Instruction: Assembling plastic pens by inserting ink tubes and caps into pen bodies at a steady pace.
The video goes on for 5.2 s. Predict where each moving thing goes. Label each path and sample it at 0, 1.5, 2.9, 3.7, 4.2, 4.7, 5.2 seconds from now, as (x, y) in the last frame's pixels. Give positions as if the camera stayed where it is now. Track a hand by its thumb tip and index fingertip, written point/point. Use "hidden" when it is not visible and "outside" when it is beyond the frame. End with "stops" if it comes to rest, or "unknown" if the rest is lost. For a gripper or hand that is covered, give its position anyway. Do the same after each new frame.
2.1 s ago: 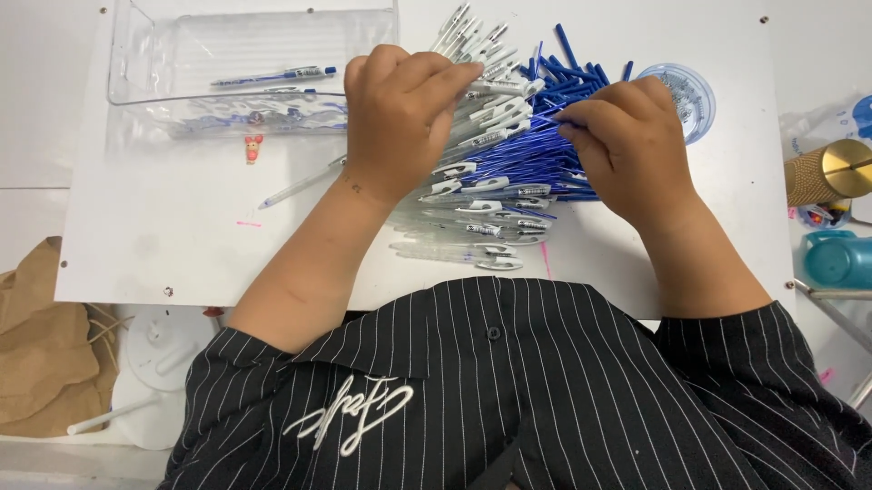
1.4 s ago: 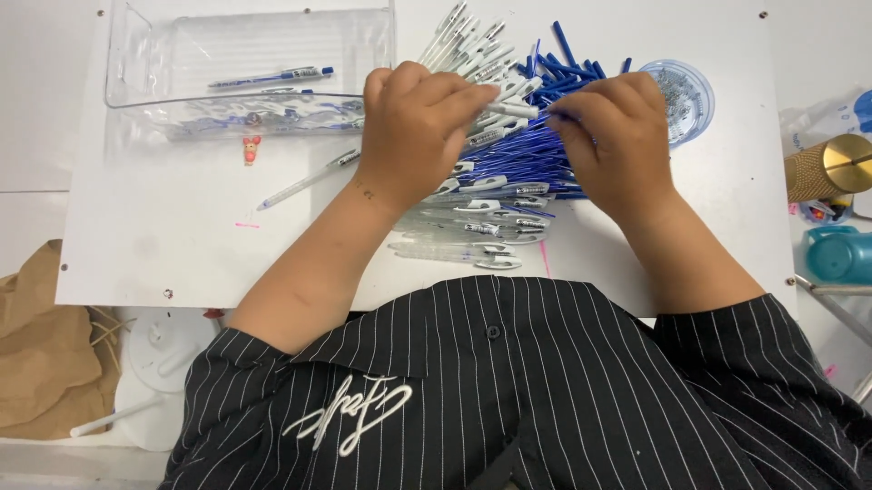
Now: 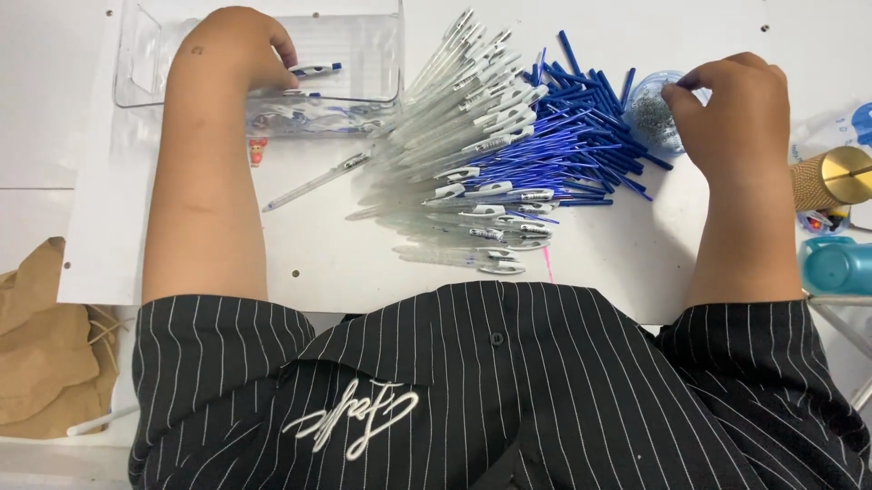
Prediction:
clear pen barrel with white clip: (289, 72) (503, 140) (493, 132) (442, 84) (486, 125) (476, 108) hidden
blue ink tube: hidden hidden (554, 133) (643, 97) hidden hidden hidden
left hand: (283, 93)/(290, 68) (504, 145)/(508, 135) (471, 132)/(502, 122) (422, 91)/(444, 77) (461, 125)/(492, 117) (462, 123)/(482, 103) (439, 90)/(448, 87)
right hand: (674, 91)/(683, 84) (575, 145)/(564, 166) (563, 139)/(558, 131) (676, 103)/(665, 93) (556, 144)/(557, 104) (668, 75)/(665, 69) (689, 95)/(699, 90)

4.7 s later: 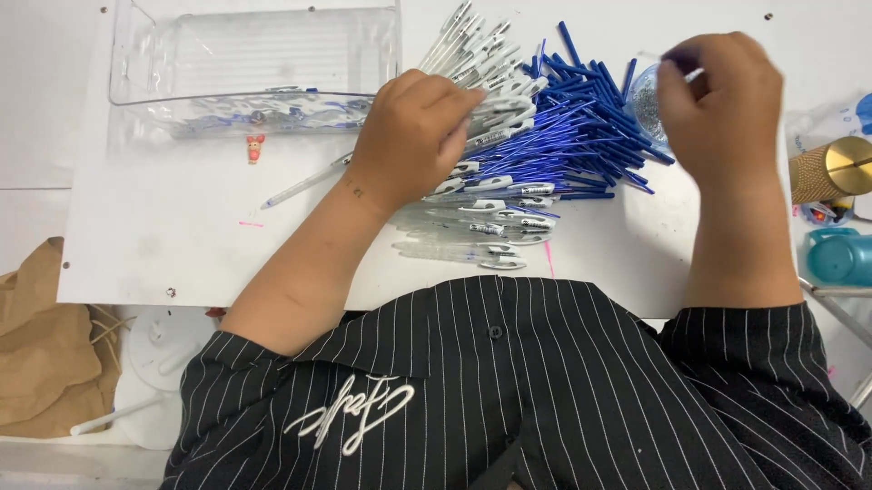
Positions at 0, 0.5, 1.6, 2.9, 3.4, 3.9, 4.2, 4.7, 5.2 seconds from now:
clear pen barrel with white clip: hidden hidden hidden (507, 133) (481, 102) (468, 93) (495, 122) (487, 131) (500, 139)
blue ink tube: hidden hidden hidden hidden (593, 96) (643, 80) (579, 115) hidden hidden
left hand: (462, 117)/(483, 96) (439, 83)/(448, 80) outside/(391, 7) (483, 137)/(508, 123) (463, 118)/(475, 103) (440, 103)/(455, 92) (509, 145)/(500, 110) (477, 127)/(475, 129) (488, 141)/(491, 139)
right hand: (671, 67)/(669, 60) (692, 88)/(703, 83) (666, 67)/(675, 69) (608, 122)/(597, 137) (680, 94)/(656, 84) (747, 75)/(714, 71) (664, 106)/(639, 106) (660, 109)/(647, 107) (584, 129)/(586, 100)

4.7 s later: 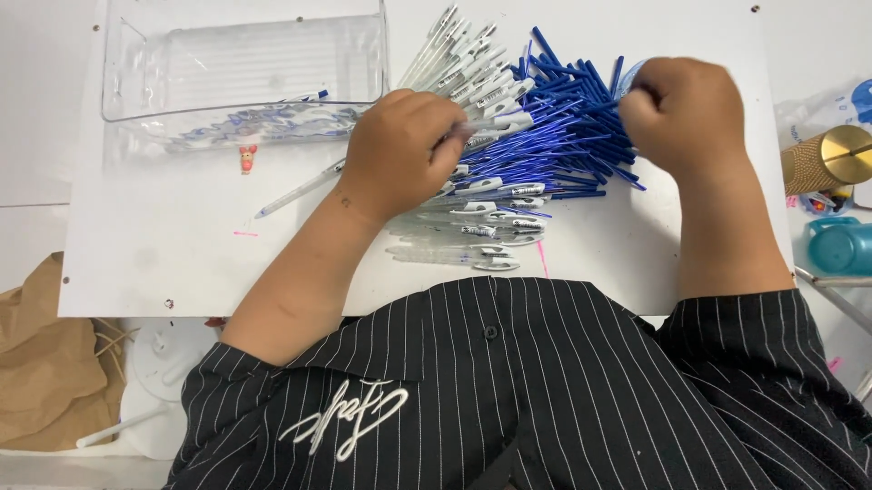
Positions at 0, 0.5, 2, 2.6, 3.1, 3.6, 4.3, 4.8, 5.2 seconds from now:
clear pen barrel with white clip: (473, 131) (487, 139) (474, 108) (450, 100) hidden hidden hidden hidden hidden
clear pen barrel with white clip: hidden hidden hidden hidden hidden hidden (492, 137) (494, 136) (461, 101)
blue ink tube: hidden hidden hidden hidden hidden hidden hidden (554, 128) (593, 59)
left hand: (463, 128)/(460, 130) (474, 141)/(477, 139) (463, 121)/(473, 94) (441, 103)/(441, 96) (286, 117)/(286, 89) unknown
right hand: (648, 102)/(635, 100) (571, 125)/(572, 97) (595, 95)/(595, 95) (679, 80)/(683, 78) (678, 67)/(680, 64) (628, 69)/(615, 55) (558, 132)/(555, 130) (579, 127)/(569, 138) (680, 72)/(659, 79)

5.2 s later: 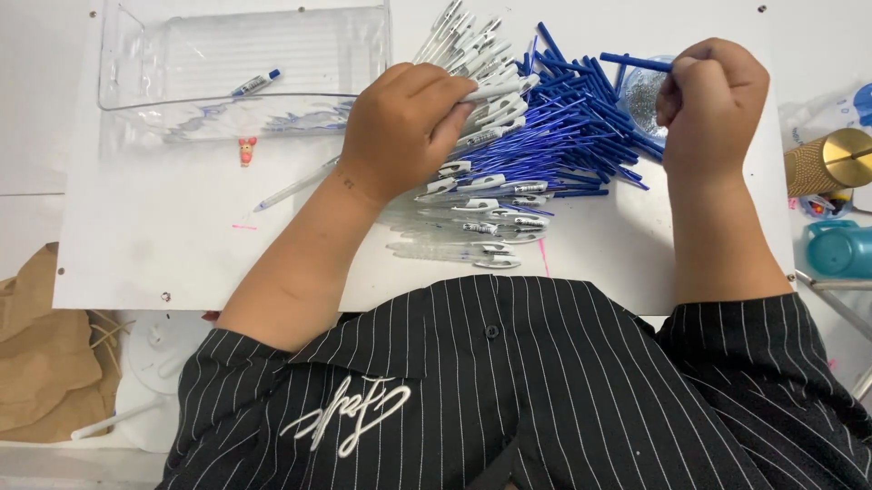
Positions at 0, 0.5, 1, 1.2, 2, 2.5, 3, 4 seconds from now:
clear pen barrel with white clip: (467, 97) (472, 100) (486, 122) (484, 122) (422, 41) (469, 84) (441, 62) (479, 96)
blue ink tube: (599, 57) hidden hidden hidden (572, 62) (574, 87) (579, 98) hidden
left hand: (465, 102)/(474, 89) (471, 107)/(481, 92) (486, 108)/(509, 110) (483, 104)/(506, 107) (416, 41)/(429, 20) (471, 82)/(479, 71) (446, 73)/(449, 59) (470, 108)/(486, 85)
right hand: (687, 73)/(665, 79) (622, 79)/(638, 113) (528, 146)/(538, 128) (531, 142)/(540, 128) (620, 73)/(612, 65) (597, 87)/(591, 81) (607, 92)/(591, 94) (605, 98)/(600, 95)

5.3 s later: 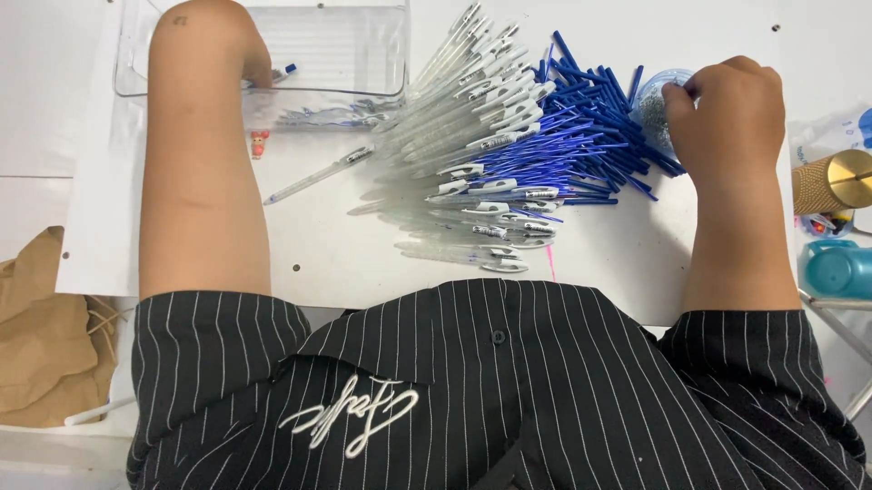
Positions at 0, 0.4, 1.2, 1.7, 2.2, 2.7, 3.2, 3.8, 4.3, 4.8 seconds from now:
clear pen barrel with white clip: (253, 83) (309, 92) (512, 127) (526, 128) (486, 87) (473, 76) (460, 44) (498, 79) (504, 98) (512, 103)
blue ink tube: hidden hidden hidden hidden (599, 85) (652, 67) (653, 69) (584, 87) hidden hidden
left hand: (276, 66)/(260, 33) outside (507, 141)/(517, 111) (502, 129)/(513, 120) (467, 96)/(473, 90) (463, 86)/(464, 81) (455, 67)/(454, 65) (483, 103)/(477, 100) (489, 120)/(483, 115) (496, 122)/(490, 115)
right hand: (677, 89)/(689, 96) (658, 78)/(667, 88) (585, 144)/(582, 132) (604, 138)/(592, 152) (712, 98)/(683, 103) (766, 80)/(727, 97) (760, 83)/(727, 104) (691, 93)/(663, 98) (647, 102)/(651, 116) (582, 129)/(577, 123)

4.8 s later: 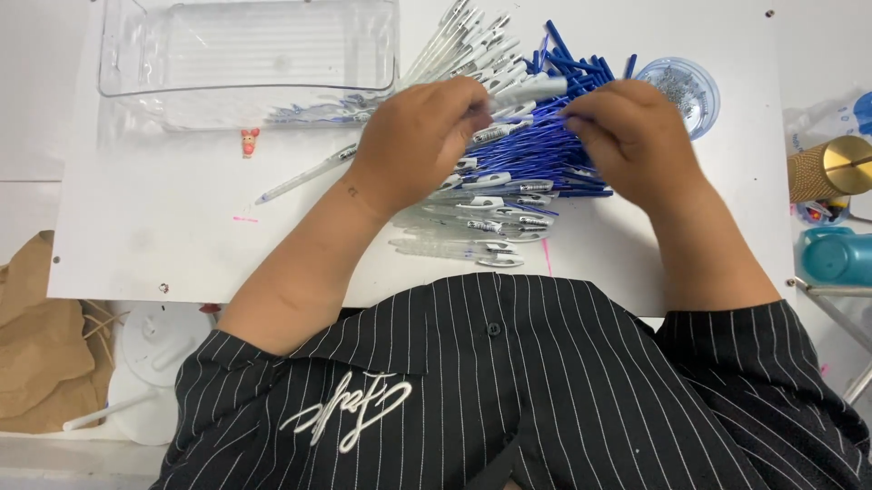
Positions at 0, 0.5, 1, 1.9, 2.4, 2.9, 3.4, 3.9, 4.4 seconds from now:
clear pen barrel with white clip: (501, 98) (519, 102) (508, 93) hidden hidden hidden hidden hidden hidden
clear pen barrel with white clip: hidden hidden hidden hidden hidden hidden (321, 42) (446, 13) (515, 112)
clear pen with blue end: hidden hidden hidden hidden hidden hidden (325, 53) (304, 43) (304, 43)
left hand: (487, 117)/(480, 110) (506, 132)/(504, 121) (492, 117)/(495, 97) (451, 91)/(457, 82) (329, 76)/(309, 68) (339, 115)/(338, 89) (324, 54)/(319, 38) (423, 32)/(428, 3) (500, 131)/(513, 113)
right hand: (576, 122)/(570, 116) (540, 144)/(547, 119) (594, 103)/(602, 96) (675, 81)/(685, 73) (684, 66)/(697, 67) (674, 67)/(687, 69) (663, 72)/(673, 70) (629, 87)/(634, 71) (592, 115)/(587, 110)

